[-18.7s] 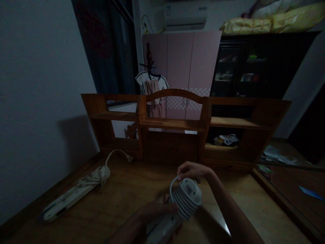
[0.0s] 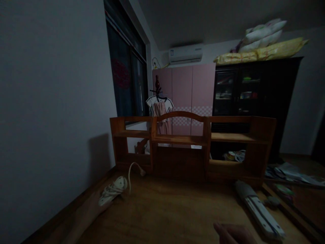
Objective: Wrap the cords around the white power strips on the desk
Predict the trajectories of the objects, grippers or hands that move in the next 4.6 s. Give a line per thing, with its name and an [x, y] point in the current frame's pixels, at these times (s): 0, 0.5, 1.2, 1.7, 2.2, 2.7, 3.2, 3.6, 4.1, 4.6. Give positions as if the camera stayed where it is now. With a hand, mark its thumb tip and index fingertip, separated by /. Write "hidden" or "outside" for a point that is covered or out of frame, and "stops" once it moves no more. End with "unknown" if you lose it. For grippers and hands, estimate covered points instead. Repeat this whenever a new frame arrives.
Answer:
white power strip with cream cord: hidden [163, 180] [181, 190] [180, 195] [183, 201] [190, 211] [176, 190] [176, 191] [193, 218] [182, 197]

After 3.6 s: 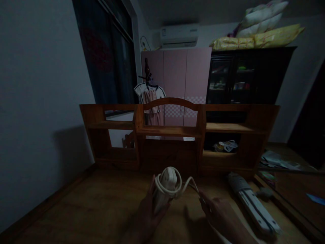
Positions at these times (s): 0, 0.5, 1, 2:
white power strip with cream cord: [164, 193] [183, 226] [170, 199] [157, 189]
left hand: [165, 203]/[154, 179] [180, 242]/[187, 213] [167, 211]/[172, 188] [161, 194]/[156, 184]
right hand: [204, 203]/[197, 191] [215, 188]/[207, 188] [209, 195]/[213, 180] [208, 197]/[207, 193]

